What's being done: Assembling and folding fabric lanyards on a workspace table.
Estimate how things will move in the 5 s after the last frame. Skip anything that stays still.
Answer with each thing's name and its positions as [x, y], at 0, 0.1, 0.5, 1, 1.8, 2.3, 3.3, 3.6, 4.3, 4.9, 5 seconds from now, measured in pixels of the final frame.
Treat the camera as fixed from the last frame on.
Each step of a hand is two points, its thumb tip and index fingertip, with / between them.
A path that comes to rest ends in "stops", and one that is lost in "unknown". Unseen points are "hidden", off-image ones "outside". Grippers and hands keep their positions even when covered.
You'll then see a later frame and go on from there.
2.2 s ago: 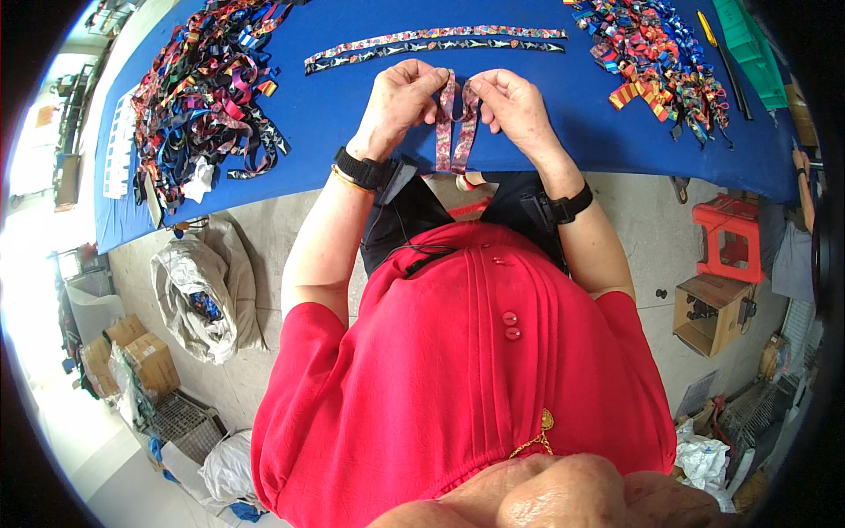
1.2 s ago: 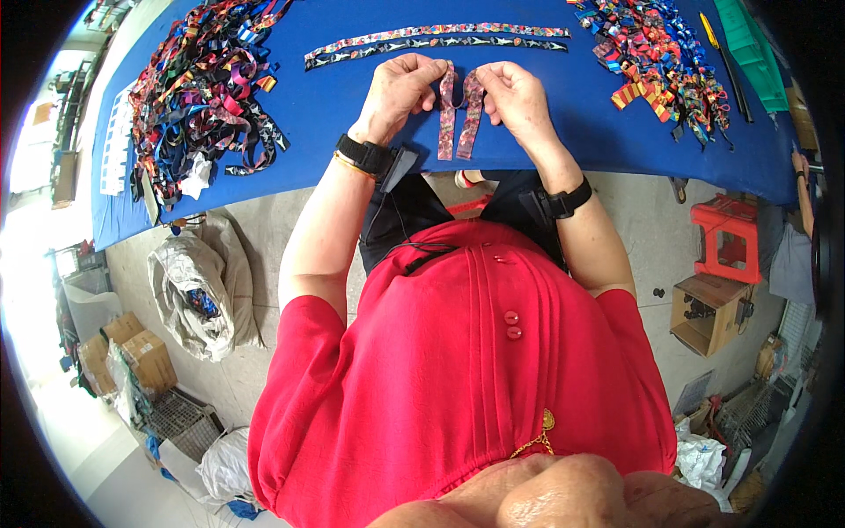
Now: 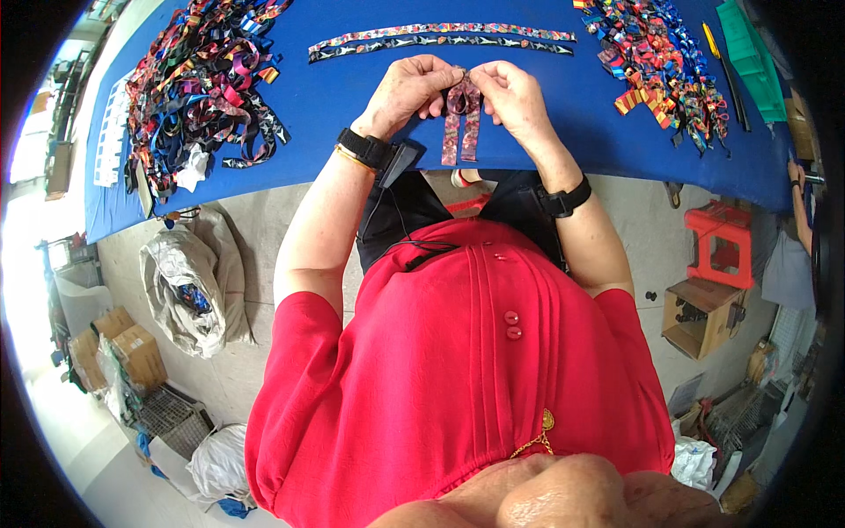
left hand: [462, 72]/[457, 82] [462, 73]/[457, 83] [463, 76]/[458, 87] [457, 75]/[456, 85] [455, 76]/[458, 84] [455, 74]/[453, 82] [453, 62]/[450, 68] [441, 55]/[443, 62] [454, 87]/[455, 92] [442, 82]/[445, 84] [442, 82]/[444, 84]
right hand: [472, 74]/[471, 79] [472, 75]/[471, 79] [470, 78]/[470, 80] [466, 91]/[467, 82] [471, 88]/[467, 83] [465, 86]/[464, 83] [471, 69]/[470, 73] [477, 66]/[475, 70] [481, 70]/[477, 75] [506, 84]/[499, 88] [506, 82]/[499, 86]

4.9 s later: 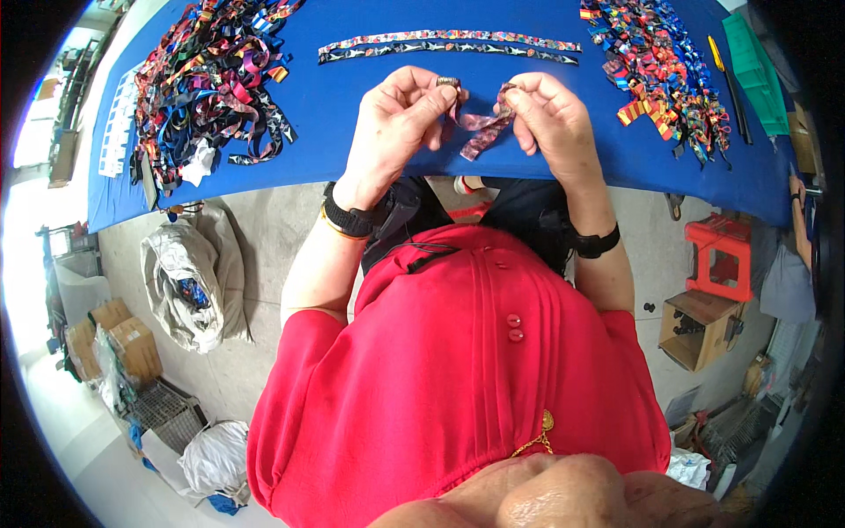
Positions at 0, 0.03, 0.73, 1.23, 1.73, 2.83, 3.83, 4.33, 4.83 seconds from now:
pink patterned fabric lanyard: [481, 124] [481, 123] [464, 139] [466, 136] [467, 133] [464, 112] [462, 103] [459, 113] [462, 118]
left hand: [448, 88]/[452, 91] [449, 89]/[450, 91] [456, 106]/[457, 106] [463, 104]/[461, 106] [455, 83]/[458, 95] [460, 73]/[460, 87] [459, 61]/[458, 74] [451, 75]/[453, 82] [459, 85]/[458, 93]
right hand: [510, 93]/[503, 97] [511, 91]/[504, 95] [491, 105]/[486, 105] [484, 104]/[478, 102] [491, 94]/[485, 96] [485, 79]/[479, 81] [474, 74]/[477, 78] [480, 86]/[474, 85] [483, 94]/[476, 89]

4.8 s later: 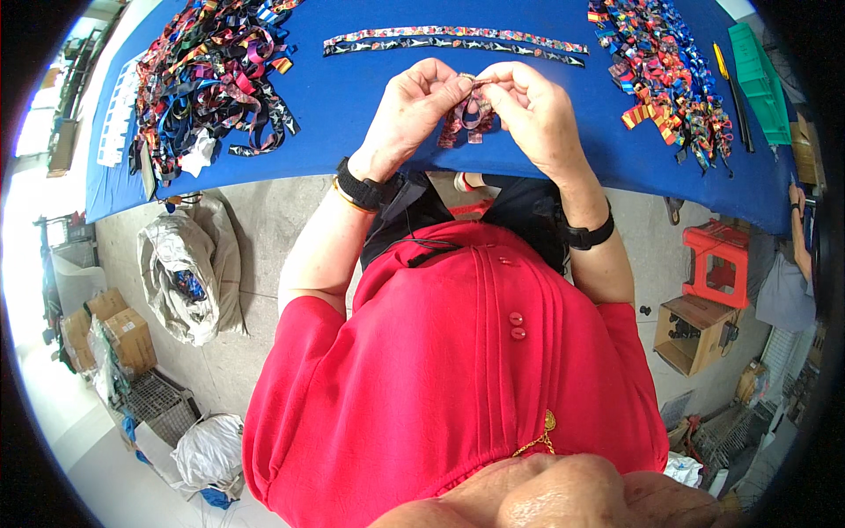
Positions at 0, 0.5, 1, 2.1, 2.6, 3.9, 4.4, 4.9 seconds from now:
pink patterned fabric lanyard: [467, 114] [464, 124] [473, 119] [459, 156] [469, 155] [469, 132] [467, 139] [462, 140]
left hand: [466, 81]/[464, 88] [467, 88]/[462, 86] [468, 94]/[473, 94] [457, 144]/[453, 146] [463, 139]/[454, 140] [467, 118]/[458, 120] [466, 115]/[460, 120] [467, 123]/[455, 123]
right hand: [490, 90]/[482, 85] [482, 97]/[476, 87] [482, 100]/[486, 88] [463, 137]/[458, 141] [465, 127]/[465, 134] [473, 132]/[478, 123] [480, 130]/[483, 124] [480, 139]/[478, 131]

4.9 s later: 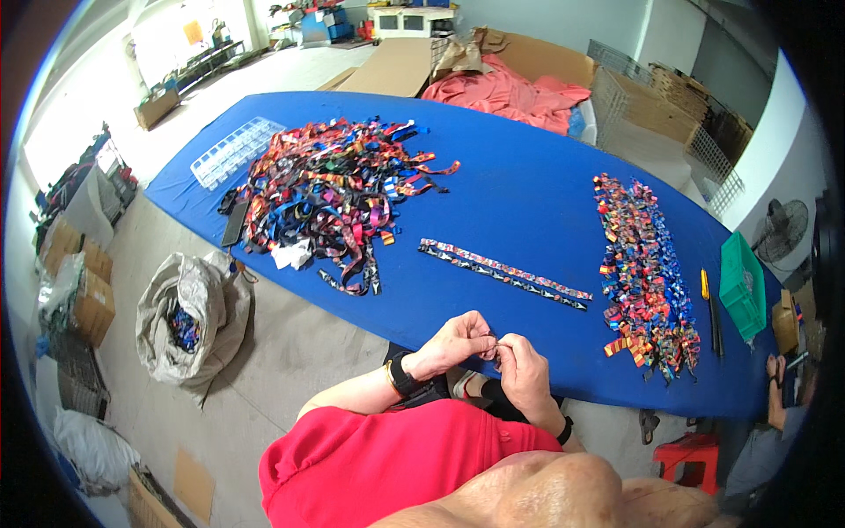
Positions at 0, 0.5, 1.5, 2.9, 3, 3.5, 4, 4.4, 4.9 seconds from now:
pink patterned fabric lanyard: [491, 347] [495, 348] [497, 345] [490, 348] [490, 348] [489, 352] [478, 366] [483, 361] [485, 360]
left hand: [499, 336]/[490, 334] [495, 338]/[489, 336] [497, 341]/[492, 339] [495, 339]/[488, 336] [495, 340]/[488, 336] [491, 336]/[490, 336] [484, 335]/[482, 337] [485, 342]/[480, 341] [486, 352]/[477, 346]

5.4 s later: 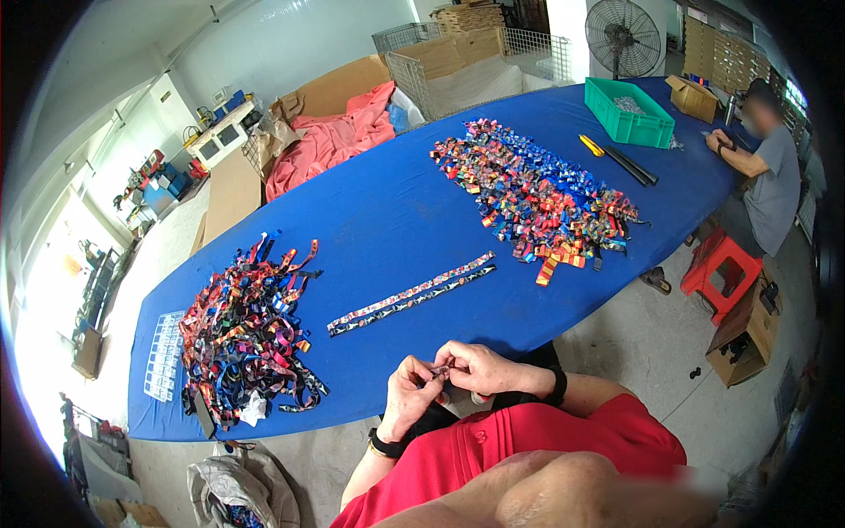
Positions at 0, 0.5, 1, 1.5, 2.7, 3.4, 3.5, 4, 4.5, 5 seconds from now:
pink patterned fabric lanyard: [441, 375] [439, 367] [444, 364] [443, 361] [442, 358] [443, 368] stops
right hand: [449, 375]/[441, 364] [447, 366]/[443, 360] [446, 367]/[446, 359] [444, 366]/[447, 359] [446, 364]/[449, 359] [443, 349]/[445, 367] [442, 353]/[445, 368] [441, 359]/[440, 363] [443, 364]/[434, 364] [444, 369]/[442, 367]

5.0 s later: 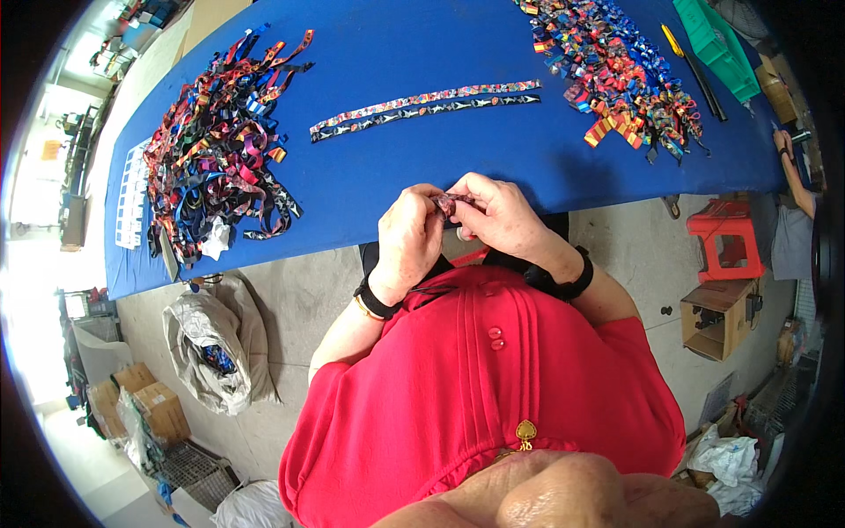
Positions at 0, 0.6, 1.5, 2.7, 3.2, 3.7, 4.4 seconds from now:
pink patterned fabric lanyard: [448, 205] [446, 207] [440, 204] [445, 229] [454, 227] [458, 228] [457, 234]
left hand: [439, 212]/[431, 209] [435, 212]/[424, 211] [431, 208]/[420, 210] [432, 226]/[430, 233] [435, 229]/[439, 234] [440, 225]/[437, 238] [446, 233]/[439, 243]
right hand: [451, 205]/[450, 202] [453, 207]/[454, 204] [455, 211]/[459, 205] [451, 214]/[451, 211] [458, 204]/[456, 208] [460, 195]/[458, 205] [461, 222]/[463, 219]

